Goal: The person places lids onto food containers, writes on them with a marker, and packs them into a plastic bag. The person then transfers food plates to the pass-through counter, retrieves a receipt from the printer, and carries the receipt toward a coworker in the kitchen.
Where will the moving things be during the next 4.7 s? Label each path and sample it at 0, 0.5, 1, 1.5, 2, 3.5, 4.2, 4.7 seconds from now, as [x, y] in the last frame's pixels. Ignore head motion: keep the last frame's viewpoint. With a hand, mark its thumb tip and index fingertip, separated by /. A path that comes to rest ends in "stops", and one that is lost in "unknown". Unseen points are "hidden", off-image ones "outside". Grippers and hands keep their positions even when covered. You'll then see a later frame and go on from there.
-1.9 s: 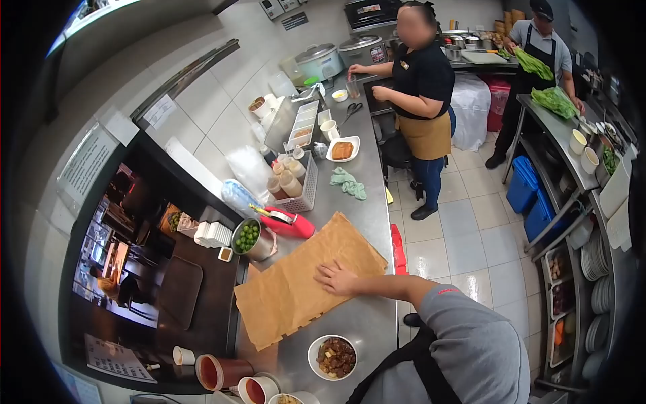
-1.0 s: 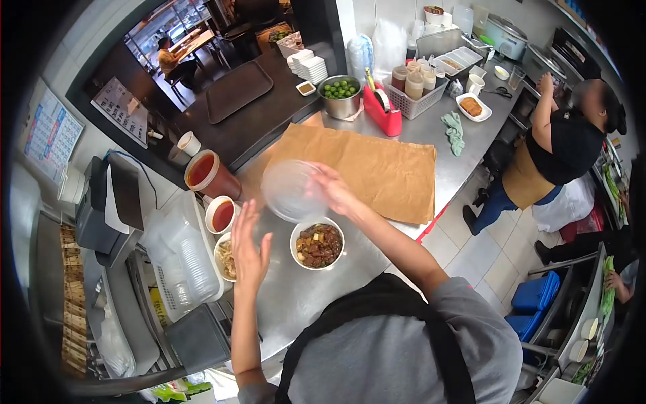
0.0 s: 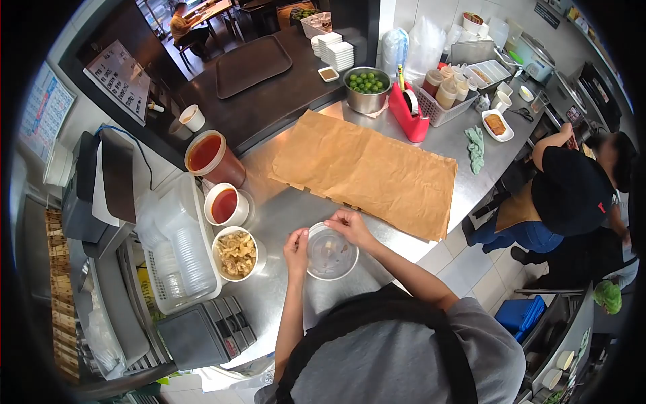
clear round plastic lid: hidden hidden hidden hidden hidden [166, 195] [213, 205] [216, 222]
plastic sleeve of clear lids: [187, 252] [187, 252] [187, 252] [187, 252] [160, 229] [186, 252] stops
left hand: [305, 230]/[307, 228] [306, 229]/[312, 227] [299, 232]/[283, 221] [296, 226]/[283, 200] [161, 229]/[152, 222] [166, 213]/[163, 210] [137, 223]/[128, 228] [130, 216]/[131, 222]
right hand: [327, 220]/[331, 222] [324, 223]/[324, 225] [316, 219]/[316, 203] [296, 194]/[298, 218] [283, 219]/[277, 193] [226, 225]/[219, 215] [228, 201]/[229, 179] [230, 215]/[230, 193]

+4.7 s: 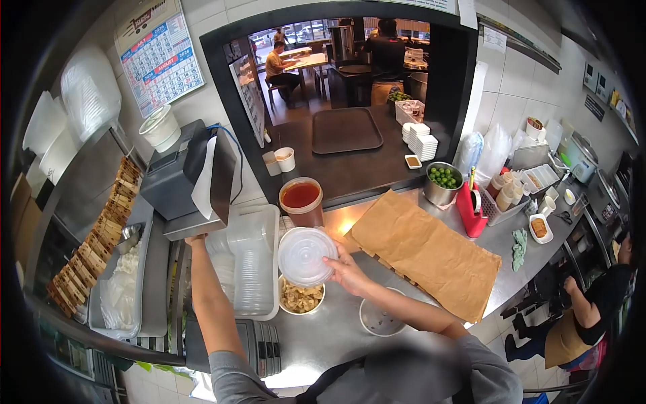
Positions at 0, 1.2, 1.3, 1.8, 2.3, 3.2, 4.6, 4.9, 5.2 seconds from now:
clear round plastic lid: [307, 257] [268, 348] [283, 339] [316, 314] [317, 295] [320, 298] [331, 295] stops
left hand: [203, 216]/[201, 220] [246, 339]/[246, 336] [256, 333]/[257, 331] [291, 311]/[289, 312] [282, 294]/[285, 289] [294, 283]/[294, 283] [483, 218]/[482, 223] [480, 214]/[478, 217] [410, 262]/[396, 262]
right hand: [325, 256]/[326, 237] [278, 246]/[288, 259] [302, 255]/[314, 266] [328, 274]/[325, 273] [326, 269]/[322, 267] [316, 271]/[325, 271] [519, 275]/[525, 269] [512, 284]/[514, 278] [481, 290]/[479, 291]

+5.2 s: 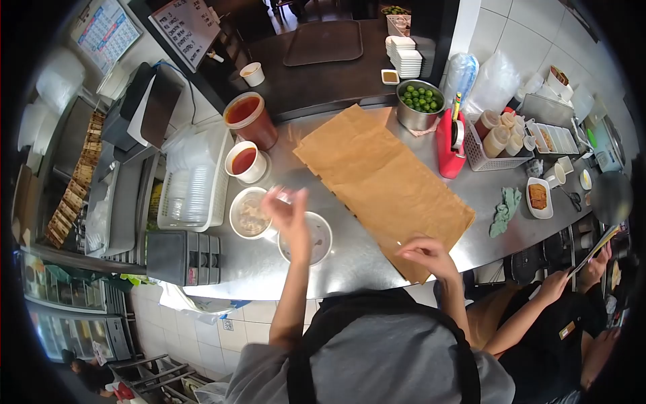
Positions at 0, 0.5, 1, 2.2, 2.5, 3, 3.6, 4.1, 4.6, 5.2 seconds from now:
clear round plastic lid: [308, 238] [306, 239] [307, 235] [324, 243] stops
white paper bowl of dark meat: [308, 240] [307, 240] [309, 236] [324, 244] stops
green cloth: [505, 210] [505, 210] [505, 210] [505, 210] [505, 210] [505, 210] [505, 210] [505, 210] [505, 210] [496, 230]
left hand: [304, 190]/[286, 187] [287, 242]/[275, 242] [276, 245]/[293, 230] [458, 148]/[461, 160] [462, 158]/[461, 160] [324, 150]/[310, 145] [233, 210]/[225, 210] [233, 219]/[241, 208] [247, 237]/[243, 229] [497, 235]/[500, 233]
right hand: [405, 251]/[403, 251] [330, 233]/[328, 234] [336, 214]/[321, 215] [471, 229]/[471, 228] [460, 259]/[461, 257] [412, 228]/[414, 235] [278, 205]/[285, 208] [275, 176]/[269, 190] [480, 191]/[478, 187] [492, 263]/[495, 256]

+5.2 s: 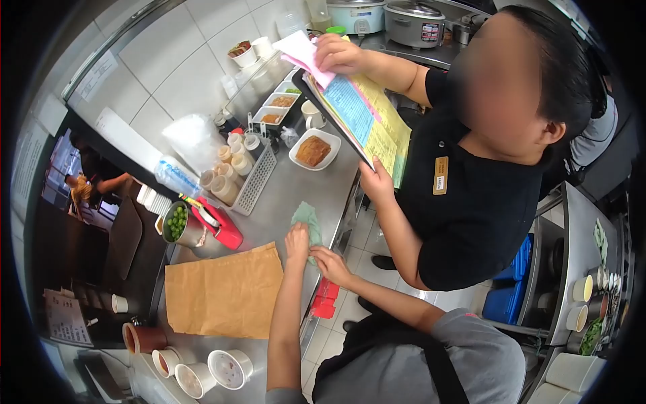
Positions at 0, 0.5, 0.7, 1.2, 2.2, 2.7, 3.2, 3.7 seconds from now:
green cloth: [307, 224] [288, 220] stops
red bag: hidden hidden hidden hidden [319, 295] [324, 296] [326, 302] [332, 286]
left hand: [303, 232]/[306, 226] [328, 300]/[322, 294] [309, 285]/[302, 282] [306, 279]/[299, 277] [312, 296]/[304, 295] [302, 302]/[286, 300] [309, 300]/[295, 296] [311, 292]/[297, 287]
right hand: [318, 258]/[313, 251] [286, 246]/[278, 234] [286, 248]/[277, 233] [286, 248]/[278, 233] [284, 250]/[278, 233] [319, 291]/[318, 291] [303, 286]/[300, 283] [294, 297]/[292, 293]

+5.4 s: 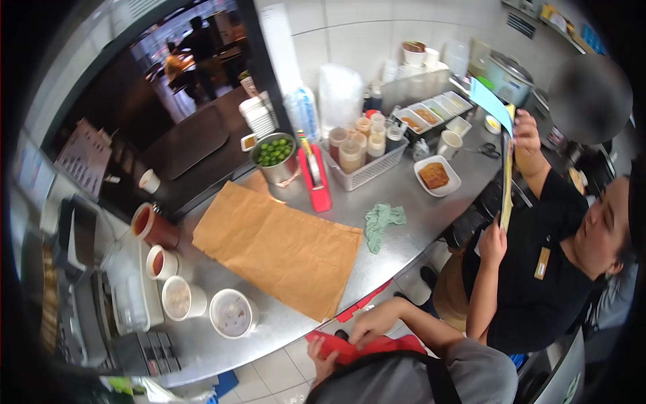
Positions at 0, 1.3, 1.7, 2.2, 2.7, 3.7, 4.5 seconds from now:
red bag: [358, 348] [234, 377] [187, 380] [183, 374] [187, 367] stops
yellow marker: [304, 144] [268, 165] [218, 332] [231, 319] [227, 303] [225, 295] [221, 297]
black marker cap: hidden hidden [218, 357] [238, 351] [236, 339] [243, 339] hidden
left hand: [339, 343]/[334, 341] [241, 339]/[225, 330] [229, 359]/[234, 357] [239, 357]/[236, 353] [237, 343]/[232, 335] [243, 345]/[237, 338] unknown
right hand: [360, 348]/[367, 338] [262, 177]/[263, 163] [204, 332]/[211, 338] [225, 300]/[232, 320] [207, 298]/[213, 300] [209, 300]/[218, 299] [214, 305]/[220, 304]

